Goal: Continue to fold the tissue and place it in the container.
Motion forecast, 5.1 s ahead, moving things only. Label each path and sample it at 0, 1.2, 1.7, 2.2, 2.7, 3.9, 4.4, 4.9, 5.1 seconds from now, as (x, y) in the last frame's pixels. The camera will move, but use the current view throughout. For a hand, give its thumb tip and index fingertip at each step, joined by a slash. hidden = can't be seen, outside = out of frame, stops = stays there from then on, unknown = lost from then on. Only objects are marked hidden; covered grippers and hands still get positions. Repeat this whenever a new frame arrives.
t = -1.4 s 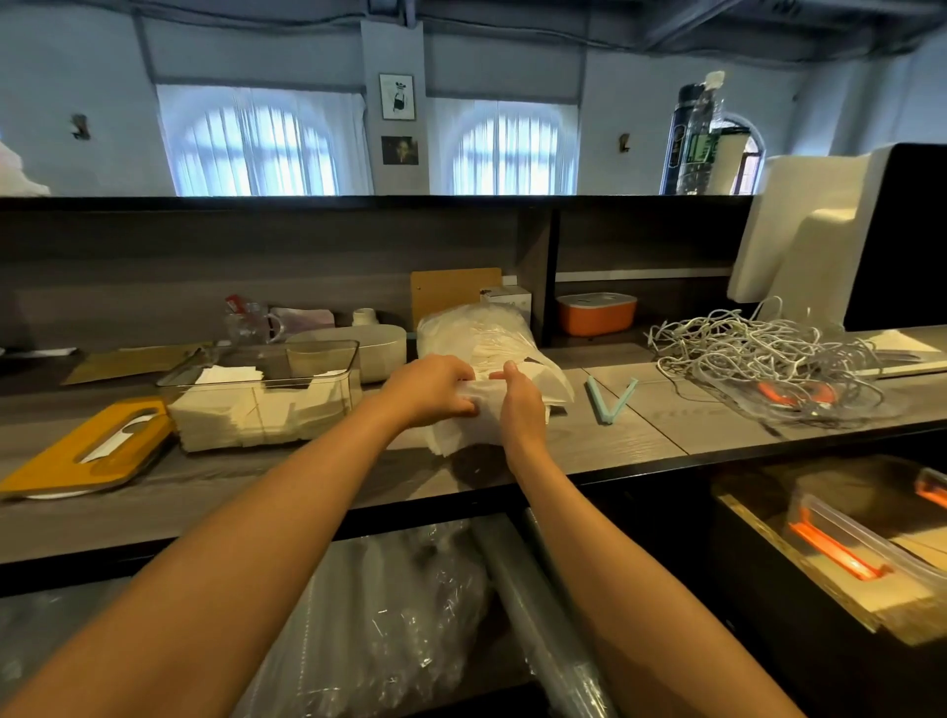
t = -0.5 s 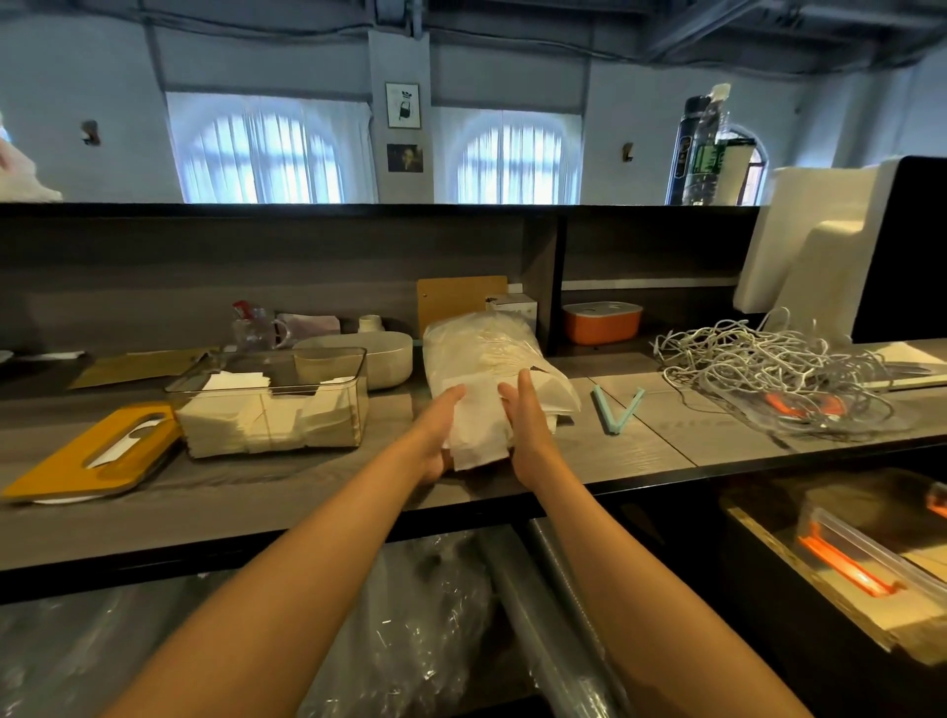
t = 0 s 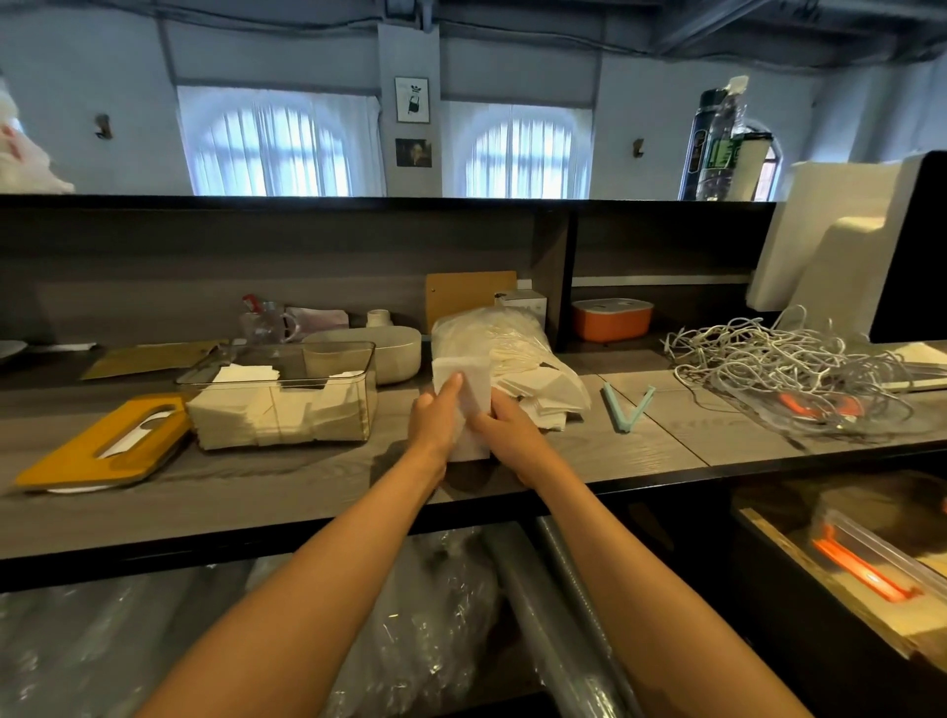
small stack of white tissues: (465, 397) (483, 420) (485, 420) (460, 413) (475, 422) (433, 393) (311, 359) (292, 349) (288, 362)
left hand: (459, 373)/(461, 386) (441, 380)/(445, 384) (447, 386)/(463, 405) (414, 376)/(426, 399) (452, 381)/(455, 381) (427, 389)/(423, 386) (279, 334)/(289, 334) (173, 308)/(186, 327) (176, 319)/(219, 346)
right hand: (463, 410)/(453, 397) (505, 383)/(503, 376) (503, 385)/(490, 381) (464, 414)/(459, 390) (490, 379)/(493, 373) (451, 392)/(450, 369) (317, 347)/(312, 357) (304, 343)/(313, 343) (297, 358)/(306, 359)

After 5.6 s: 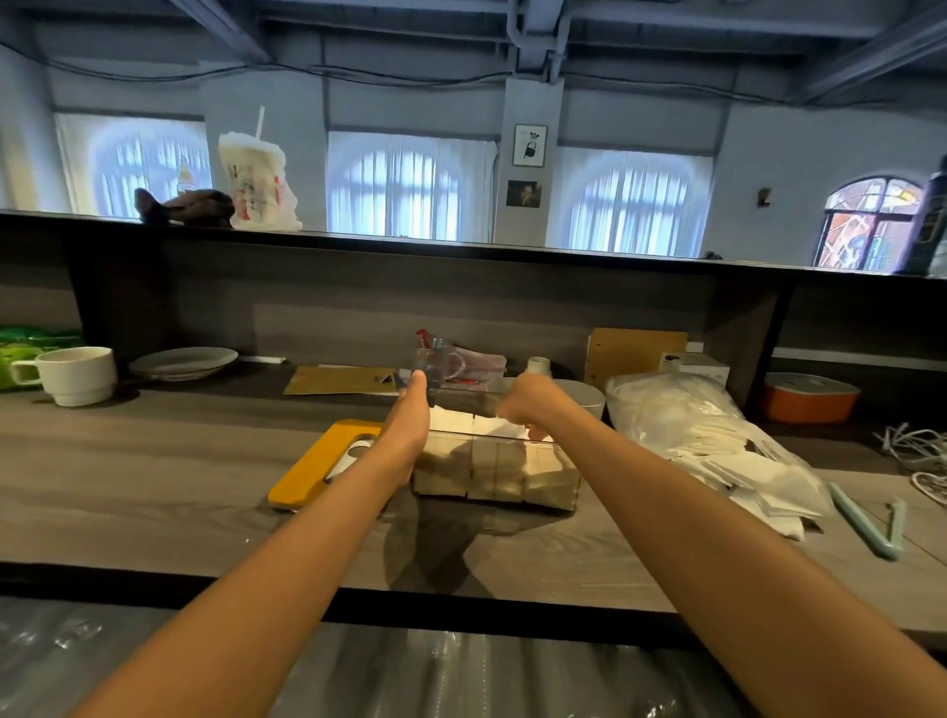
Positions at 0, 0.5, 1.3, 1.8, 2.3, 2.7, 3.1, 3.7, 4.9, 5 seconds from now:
loose bunch of white tissues: hidden hidden (759, 487) (759, 487) (757, 491) (764, 485) (783, 428) (704, 443) (700, 434) (701, 429)
left hand: (413, 363)/(423, 393) (420, 360)/(429, 392) (694, 417)/(688, 405) (724, 460)/(704, 422) (702, 442)/(685, 452) (697, 439)/(681, 455) (680, 414)/(697, 436) (711, 440)/(698, 435) (686, 427)/(697, 431) (665, 421)/(685, 426)
right hand: (506, 408)/(510, 411) (484, 406)/(488, 404) (770, 398)/(726, 419) (768, 433)/(737, 441) (721, 503)/(721, 460) (739, 474)/(742, 471) (770, 381)/(758, 384) (687, 397)/(672, 434) (707, 401)/(706, 405) (724, 397)/(724, 398)

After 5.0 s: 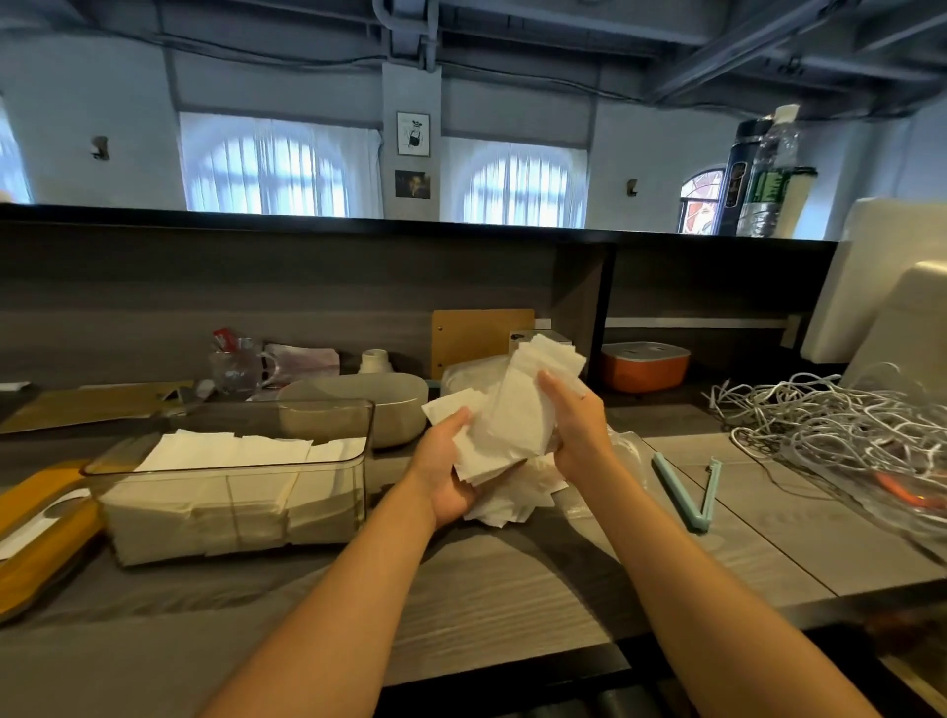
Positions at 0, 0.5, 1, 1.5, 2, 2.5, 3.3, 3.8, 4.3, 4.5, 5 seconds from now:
loose bunch of white tissues: (506, 415) (493, 441) (462, 429) (487, 438) (466, 420) (474, 422) (483, 436) (486, 440) (468, 410) (477, 419) (487, 420)
left hand: (476, 409)/(499, 411) (495, 403)/(515, 412) (466, 413)/(479, 413) (510, 416)/(512, 414) (473, 402)/(475, 410) (461, 401)/(476, 405) (436, 383)/(494, 399) (511, 436)/(509, 423) (474, 408)/(480, 396) (482, 404)/(483, 400) (481, 410)/(495, 413)
right hand: (538, 374)/(542, 375) (495, 395)/(496, 417) (544, 384)/(532, 378) (505, 406)/(513, 371) (508, 373)/(505, 392) (515, 391)/(513, 399) (481, 410)/(488, 403) (490, 404)/(484, 402) (505, 368)/(489, 385) (509, 381)/(500, 401) (527, 377)/(525, 380)

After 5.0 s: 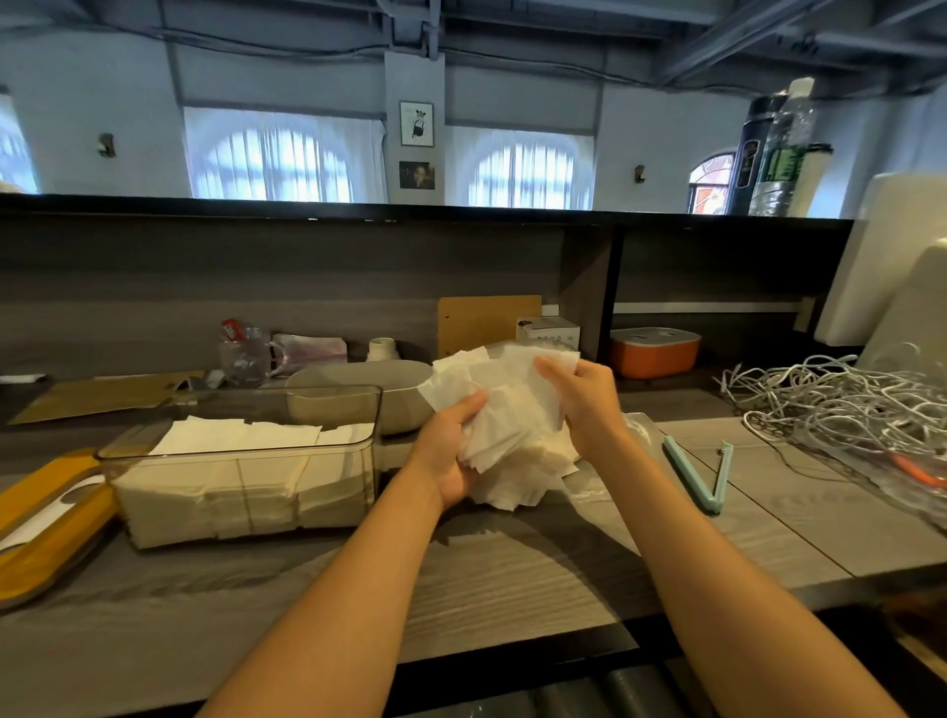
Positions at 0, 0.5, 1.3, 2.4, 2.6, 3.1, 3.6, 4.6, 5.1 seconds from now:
loose bunch of white tissues: (496, 403) (505, 416) (509, 423) (496, 418) (500, 409) (516, 427) (508, 418) (497, 423) (499, 420)
left hand: (490, 394)/(504, 397) (483, 375)/(520, 394) (510, 409)/(524, 414) (490, 393)/(506, 402) (462, 366)/(517, 394) (526, 430)/(531, 397) (519, 430)/(517, 409) (489, 389)/(511, 403) (512, 421)/(510, 415)
right hand: (536, 360)/(533, 363) (507, 373)/(515, 344) (525, 356)/(521, 375) (573, 347)/(561, 354) (518, 364)/(510, 380) (514, 370)/(507, 374) (529, 364)/(525, 363) (513, 378)/(509, 393) (511, 373)/(509, 388)

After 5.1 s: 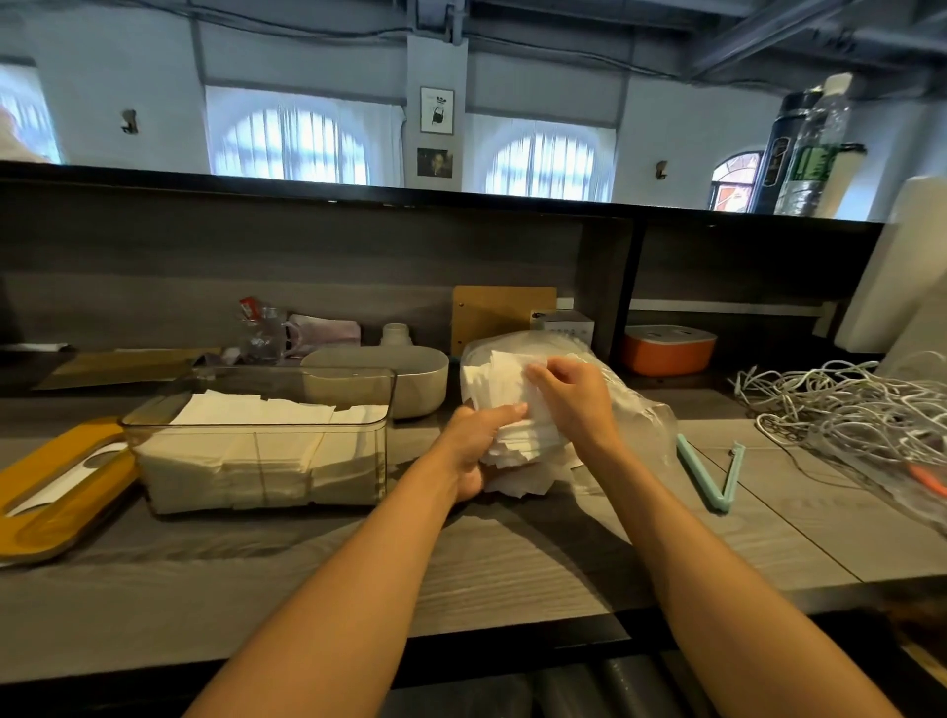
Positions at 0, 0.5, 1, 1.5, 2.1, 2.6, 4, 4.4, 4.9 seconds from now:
loose bunch of white tissues: (512, 409) (506, 417) (518, 412) (521, 410) (523, 405) (512, 405) (466, 462) (491, 467) (485, 493)
left hand: (525, 410)/(523, 405) (482, 373)/(516, 390) (532, 427)/(534, 413) (535, 431)/(538, 413) (537, 429)/(537, 409) (508, 378)/(529, 398) (466, 438)/(464, 437) (471, 484)/(453, 448) (451, 430)/(452, 435)
right hand: (526, 363)/(524, 378) (498, 389)/(503, 381) (527, 367)/(530, 350) (535, 362)/(539, 349) (527, 366)/(528, 382) (510, 382)/(516, 373) (474, 489)/(471, 455) (517, 468)/(523, 438) (502, 426)/(509, 454)

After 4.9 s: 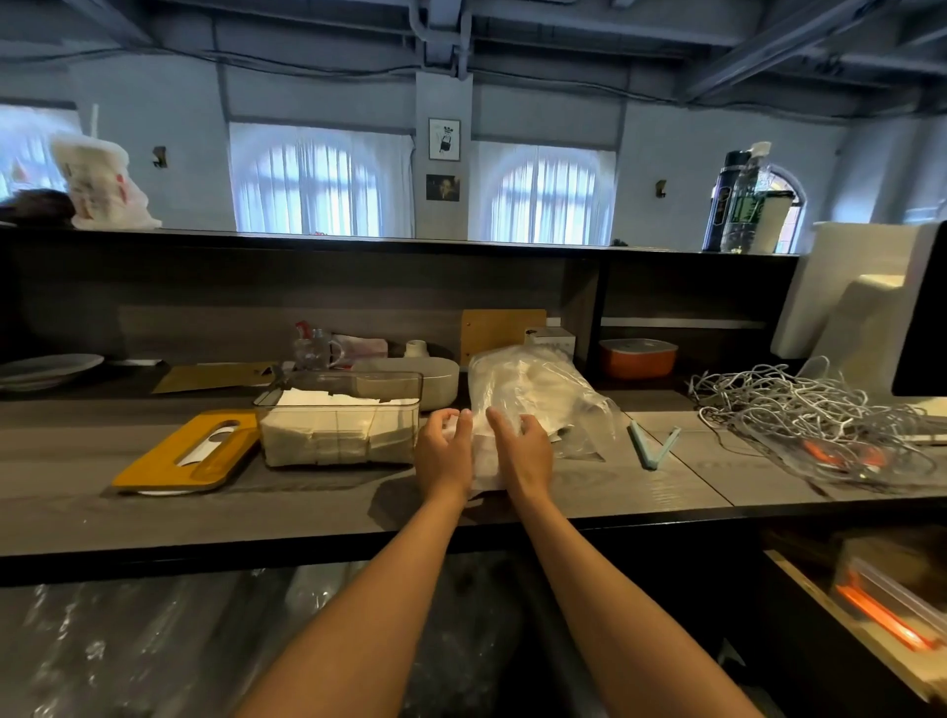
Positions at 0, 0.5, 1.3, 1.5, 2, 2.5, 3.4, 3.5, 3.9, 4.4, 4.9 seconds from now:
loose bunch of white tissues: (484, 450) (485, 457) (490, 461) (490, 462) (484, 462) (480, 452) (466, 431) (464, 441) (488, 442) (484, 458) (483, 462)
left hand: (461, 409)/(461, 413) (453, 418)/(460, 422) (462, 419)/(472, 417) (489, 428)/(483, 409) (479, 468)/(478, 442) (500, 428)/(484, 446) (455, 406)/(467, 422) (461, 416)/(457, 425) (480, 441)/(466, 426) (462, 414)/(456, 425) (455, 419)/(455, 427)
right hand: (494, 406)/(500, 427) (506, 418)/(502, 430) (510, 425)/(501, 422) (511, 418)/(499, 422) (518, 404)/(498, 415) (534, 400)/(492, 417) (478, 450)/(463, 420) (479, 453)/(465, 422) (505, 439)/(532, 406) (497, 410)/(513, 405) (505, 418)/(500, 416)

